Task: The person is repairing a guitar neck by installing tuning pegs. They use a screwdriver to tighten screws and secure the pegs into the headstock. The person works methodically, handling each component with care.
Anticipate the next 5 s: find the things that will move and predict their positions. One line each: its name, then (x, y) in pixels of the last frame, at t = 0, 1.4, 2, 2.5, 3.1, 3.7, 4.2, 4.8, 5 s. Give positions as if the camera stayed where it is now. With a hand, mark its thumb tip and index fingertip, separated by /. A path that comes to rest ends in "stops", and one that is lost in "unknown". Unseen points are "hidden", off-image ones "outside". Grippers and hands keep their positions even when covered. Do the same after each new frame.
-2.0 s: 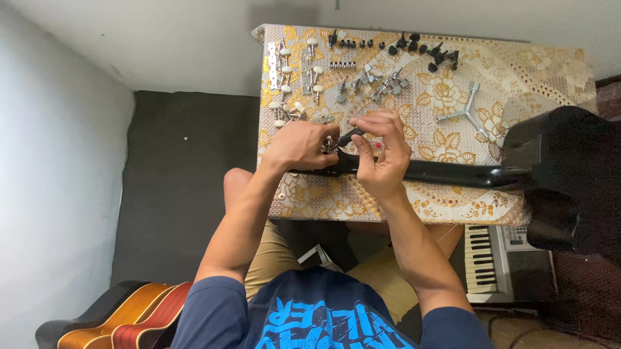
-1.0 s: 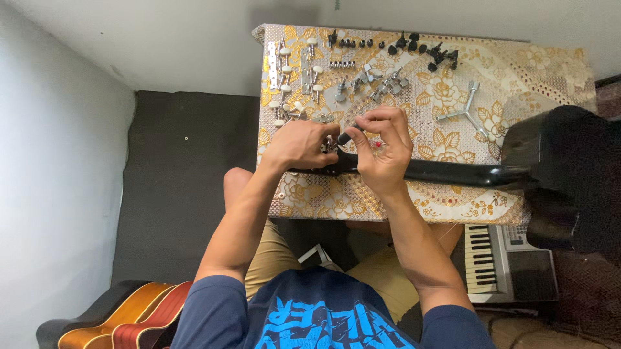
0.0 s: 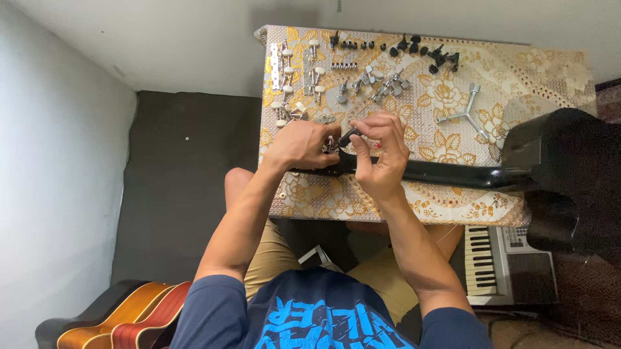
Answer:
black-handled screwdriver: (349, 137) (349, 140) (348, 139) (349, 137) (351, 137) (353, 139) (371, 124) (370, 135) (376, 134)
left hand: (347, 156)/(336, 142) (348, 156)/(337, 138) (346, 156)/(338, 136) (347, 157)/(338, 139) (346, 155)/(339, 135) (347, 157)/(337, 141) (345, 156)/(336, 147) (335, 134)/(332, 136) (335, 134)/(331, 136)
right hand: (352, 132)/(355, 128) (345, 133)/(356, 131) (342, 135)/(353, 129) (353, 133)/(356, 129) (356, 129)/(359, 125) (360, 132)/(358, 129) (367, 127)/(363, 120) (361, 135)/(360, 134) (344, 149)/(344, 149)

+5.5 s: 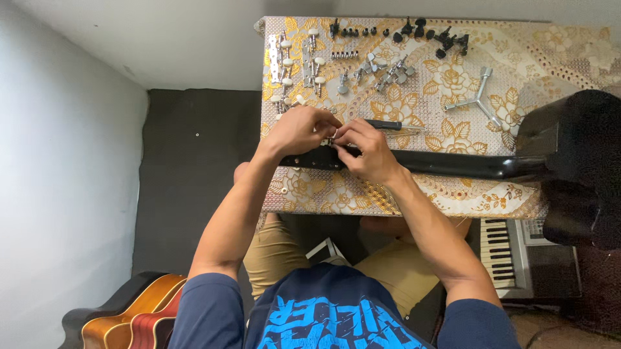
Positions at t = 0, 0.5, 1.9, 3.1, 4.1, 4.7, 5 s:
small metal tuner gear with screw: (330, 142) (341, 136) (347, 131) (349, 131) (347, 137) (357, 140) (354, 164)
metal tuner string post: hidden hidden hidden hidden hidden (330, 139) (343, 172)
left hand: (334, 129)/(338, 127) (340, 129)/(343, 130) (330, 123)/(333, 123) (348, 133)/(334, 143) (327, 134)/(332, 133) (328, 143)/(332, 136) (341, 180)/(343, 171)
right hand: (336, 147)/(337, 146) (339, 140)/(345, 139) (347, 131)/(350, 133) (349, 132)/(353, 132) (350, 137)/(351, 135) (360, 144)/(362, 139) (353, 172)/(356, 166)

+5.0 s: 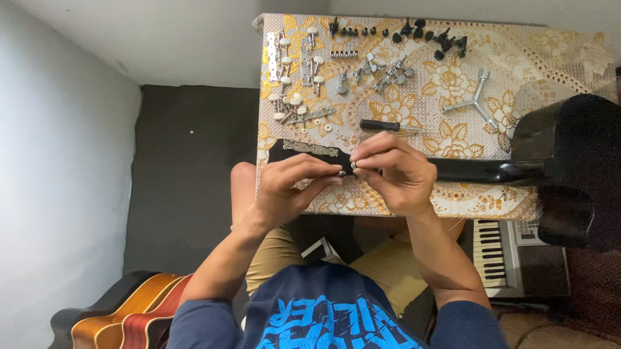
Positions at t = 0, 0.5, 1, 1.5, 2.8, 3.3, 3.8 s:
black-handled screwdriver: (376, 124) (376, 124) (376, 124) (376, 124) (403, 140) (382, 155) (378, 157)
small metal tuner gear with screw: (353, 165) (346, 177) (339, 177) (339, 174) (337, 175) (341, 180) (341, 181)
left hand: (340, 180)/(342, 171) (336, 187)/(338, 180) (326, 179)/(331, 176) (334, 177)/(341, 169) (332, 181)/(335, 176) (338, 186)/(341, 181) (340, 186)/(342, 182)
right hand: (352, 173)/(356, 167) (347, 180)/(351, 178) (338, 180)/(342, 177) (336, 177)/(340, 173) (421, 140)/(449, 113) (398, 154)/(428, 125) (394, 156)/(421, 127)

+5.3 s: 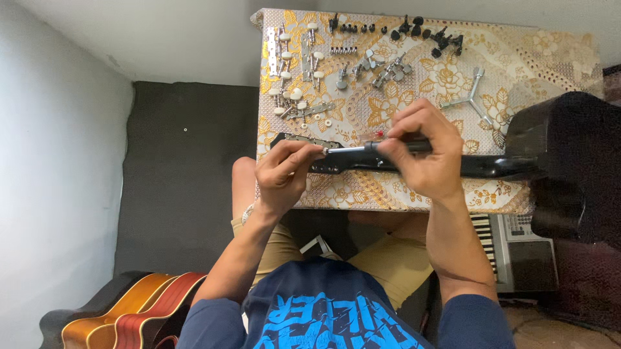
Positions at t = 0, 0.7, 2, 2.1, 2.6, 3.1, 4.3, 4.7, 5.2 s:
right hand: (375, 138)/(388, 135) (382, 153)/(384, 141) (391, 151)/(389, 143) (386, 159)/(387, 140) (382, 159)/(388, 131) (386, 160)/(390, 138) (391, 156)/(392, 145) stops

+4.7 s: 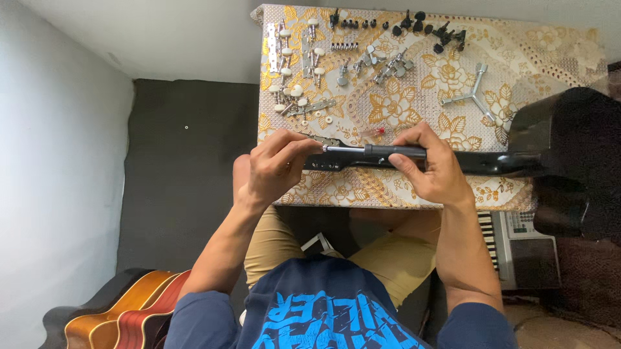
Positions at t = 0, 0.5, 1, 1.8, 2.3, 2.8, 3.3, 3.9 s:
black-handled screwdriver: (379, 151) (378, 151) (378, 150) (379, 151) (380, 151) (380, 152) (384, 150) (409, 133)
metal tuner string post: (321, 148) (320, 149) hidden hidden hidden hidden hidden (274, 100)
left hand: (307, 142)/(320, 150) (308, 141)/(319, 149) (310, 142)/(321, 148) (309, 141)/(321, 147) (309, 140)/(324, 146) (310, 141)/(327, 146) (310, 142)/(326, 142) (274, 98)/(270, 93)
right hand: (393, 156)/(394, 144) (395, 157)/(397, 145) (393, 150)/(391, 144) (388, 160)/(390, 144) (387, 158)/(388, 141) (387, 158)/(380, 148) (396, 147)/(387, 145) (405, 140)/(420, 133)

